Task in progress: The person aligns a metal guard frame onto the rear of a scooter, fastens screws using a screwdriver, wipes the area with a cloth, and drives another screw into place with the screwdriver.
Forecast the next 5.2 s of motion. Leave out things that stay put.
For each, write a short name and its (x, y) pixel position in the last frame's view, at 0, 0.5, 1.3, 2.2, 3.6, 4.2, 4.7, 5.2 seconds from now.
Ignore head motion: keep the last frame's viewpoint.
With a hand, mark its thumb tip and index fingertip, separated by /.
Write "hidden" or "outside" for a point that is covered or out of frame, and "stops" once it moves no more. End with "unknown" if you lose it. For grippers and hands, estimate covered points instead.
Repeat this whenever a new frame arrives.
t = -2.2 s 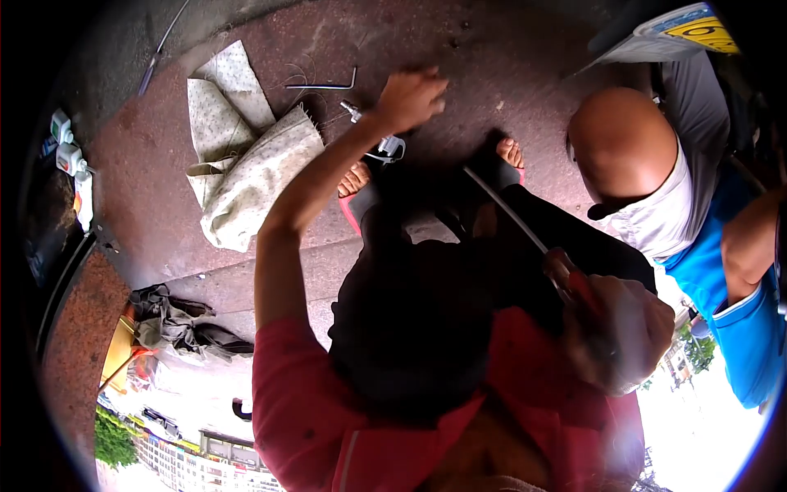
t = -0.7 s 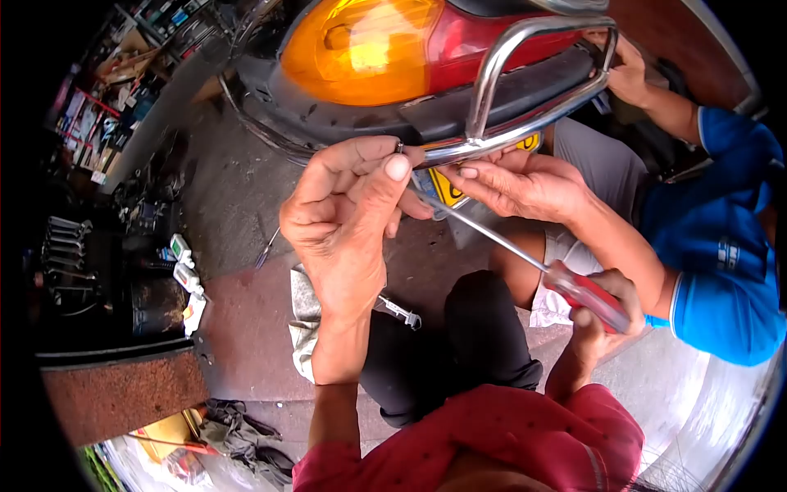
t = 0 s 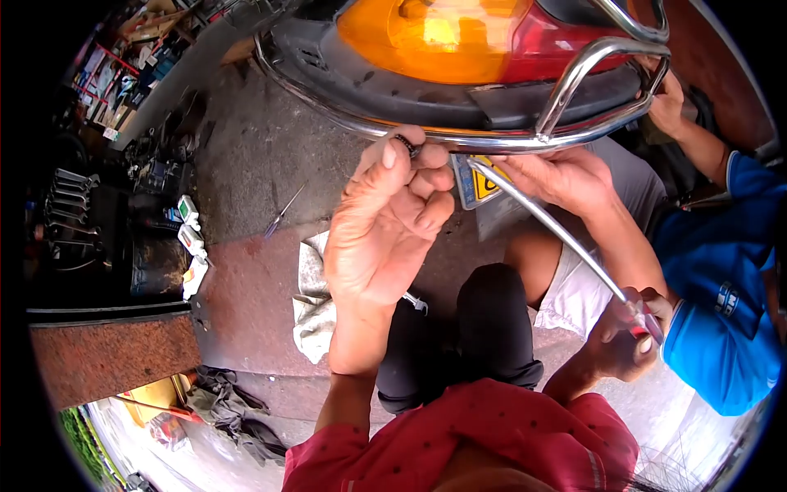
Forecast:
red-handled screwdriver: (584, 255) (554, 266) (596, 244) (548, 271) (498, 246) (497, 241) (529, 186) (571, 251)
small black screw: (408, 146) (417, 173) (453, 175) (431, 178) (383, 172) (386, 166) (455, 72) (573, 108)
left hand: (364, 151)/(401, 132) (381, 171)/(409, 157) (420, 169)/(446, 166) (407, 180)/(429, 172) (365, 190)/(392, 163) (456, 144)/(424, 94) (431, 137)/(425, 108) (438, 121)/(423, 102)
right hand: (652, 347)/(641, 301) (623, 351)/(618, 311) (638, 334)/(640, 294) (616, 360)/(616, 317) (576, 317)/(552, 287) (584, 300)/(549, 265) (580, 265)/(548, 228) (568, 349)/(553, 301)

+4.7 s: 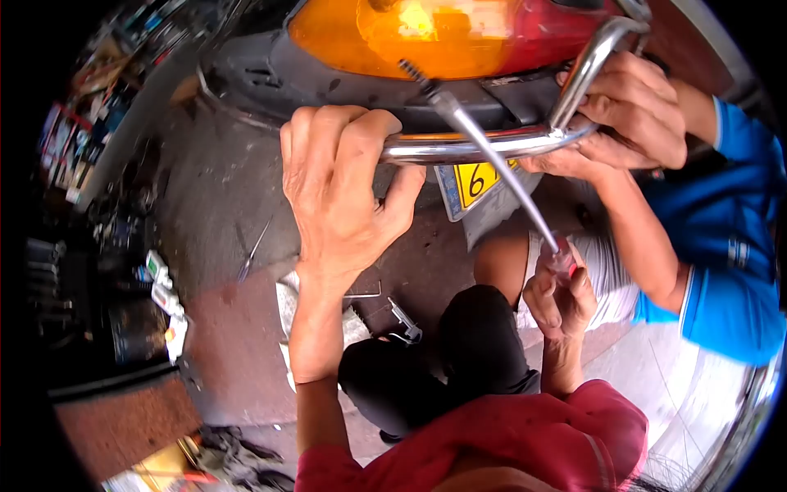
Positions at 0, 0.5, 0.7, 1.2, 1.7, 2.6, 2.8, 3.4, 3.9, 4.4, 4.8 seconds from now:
red-handled screwdriver: (519, 193) (577, 258) (565, 256) (535, 273) (554, 284) (551, 274) (551, 275) (550, 275) (548, 274) (549, 272) (540, 272)
small black screw: (416, 75) (557, 98) (530, 120) (446, 212) (497, 210) (496, 202) (497, 202) (499, 202) (499, 202) (499, 199) (471, 193)
left hand: (402, 157)/(393, 124) (410, 137)/(388, 116) (405, 150)/(388, 127) (407, 177)/(376, 155) (386, 168)/(366, 157) (412, 156)/(385, 149) (413, 161)/(388, 150) (410, 170)/(390, 156) (413, 167)/(390, 158) (405, 166)/(385, 156) (405, 160)/(387, 158)
right hand: (589, 272)/(546, 237) (591, 363)/(565, 315) (591, 364)/(565, 314) (609, 326)/(582, 296) (604, 346)/(582, 313) (600, 340)/(578, 302) (598, 340)/(576, 301) (595, 340)/(573, 305) stops

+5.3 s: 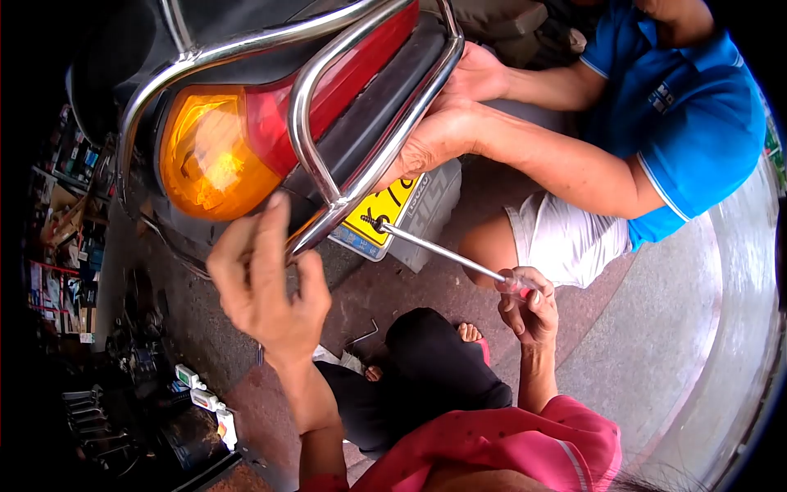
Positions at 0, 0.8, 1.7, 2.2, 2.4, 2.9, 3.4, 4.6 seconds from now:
red-handled screwdriver: (465, 262) (465, 259) (456, 256) (453, 257) (459, 252) (455, 289) (385, 349) (365, 256)
small black screw: (374, 223) (378, 221) (363, 220) (364, 225) (385, 218) (379, 275) (290, 367) (294, 203)
left hand: (287, 242)/(276, 193) (305, 213)/(302, 168) (302, 211)/(300, 170) (300, 213)/(291, 171) (295, 234)/(267, 194) (279, 253)/(258, 255) (278, 257)/(252, 267) (179, 285)/(190, 246)
right hand: (537, 296)/(507, 277) (540, 296)/(510, 276) (536, 291)/(505, 270) (528, 290)/(499, 268) (529, 288)/(502, 262) (522, 309)/(492, 284) (471, 341)/(430, 319) (425, 302)/(388, 278)

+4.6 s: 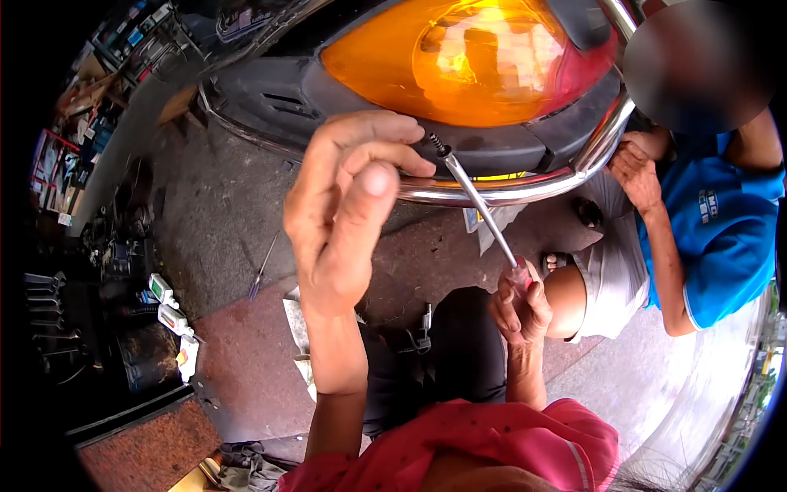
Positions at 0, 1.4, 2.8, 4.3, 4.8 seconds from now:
red-handled screwdriver: (494, 229) (463, 264) (502, 246) (477, 267) (479, 263)
small black screw: (438, 145) (412, 200) (500, 197) (447, 205) (450, 202)
left hand: (384, 168)/(398, 125) (498, 289)/(443, 180) (484, 275)/(445, 179) (493, 268)/(450, 198) (495, 261)/(452, 193)
right hand: (543, 291)/(508, 258) (499, 309)/(477, 302) (511, 307)/(480, 297) (502, 311)/(473, 301) (503, 308)/(475, 299)

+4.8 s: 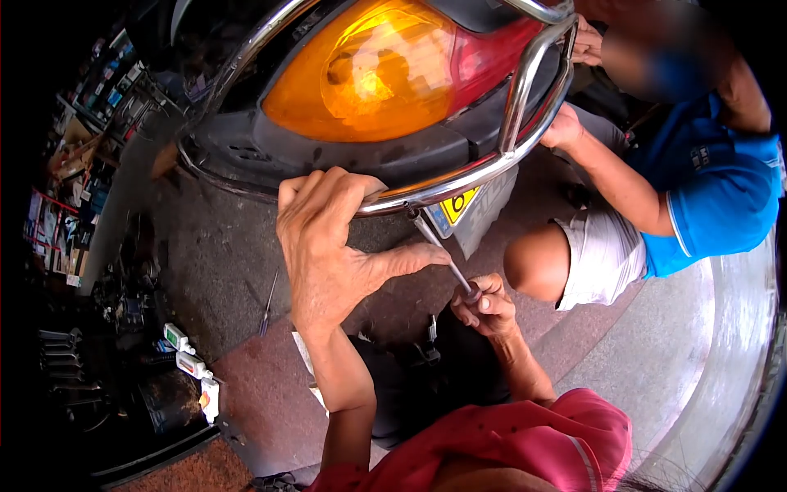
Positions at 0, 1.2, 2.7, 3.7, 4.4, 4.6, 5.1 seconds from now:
red-handled screwdriver: (451, 263) (447, 263) (430, 298) hidden hidden hidden hidden
left hand: (441, 254)/(381, 199) (389, 190)/(383, 152) (417, 203)/(436, 178) (415, 182)/(432, 131) (404, 182)/(426, 131) (406, 181)/(428, 132) (409, 193)/(431, 138)
right hand: (482, 302)/(455, 298) (486, 301)/(459, 299) (469, 317)/(469, 318) (547, 188)/(546, 174) (564, 220)/(538, 176) (542, 201)/(538, 178) (573, 257)/(540, 189)

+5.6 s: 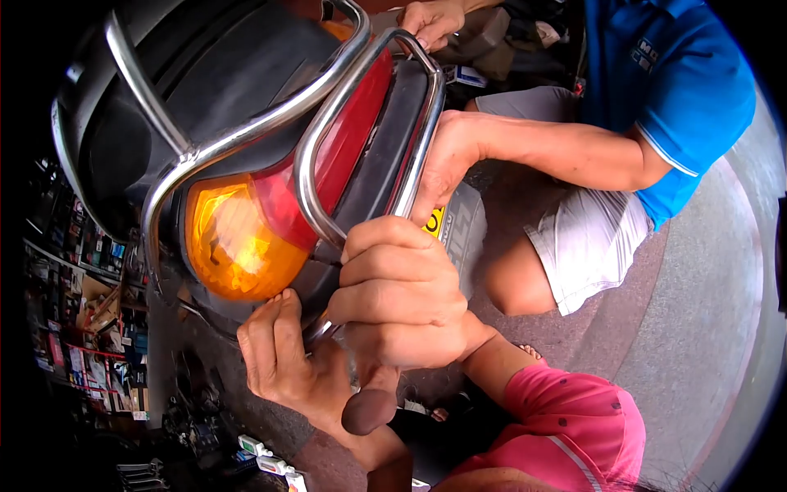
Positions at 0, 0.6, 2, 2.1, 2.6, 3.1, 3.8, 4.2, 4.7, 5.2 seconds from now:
red-handled screwdriver: hidden hidden (445, 366) (445, 366) (435, 381) (454, 393) (446, 333) (446, 341) (442, 346) (451, 342)
small black screw: hidden hidden hidden hidden hidden hidden (363, 285) (349, 302) (339, 300) (354, 290)
left hand: (357, 311)/(293, 297) (291, 318)/(284, 287) (319, 348)/(273, 327) (324, 346)/(277, 324) (319, 345)/(275, 327) (303, 342)/(280, 324) (308, 294)/(295, 326) (312, 297)/(301, 328) (314, 297)/(304, 331) (319, 293)/(308, 303)
right hand: (361, 422)/(362, 324) (325, 364)/(344, 311) (499, 376)/(506, 372) (511, 381)/(517, 377) (506, 377)/(506, 370) (498, 373)/(491, 358) (484, 371)/(480, 349) (487, 370)/(483, 349) (491, 371)/(488, 354) (500, 372)/(494, 354)

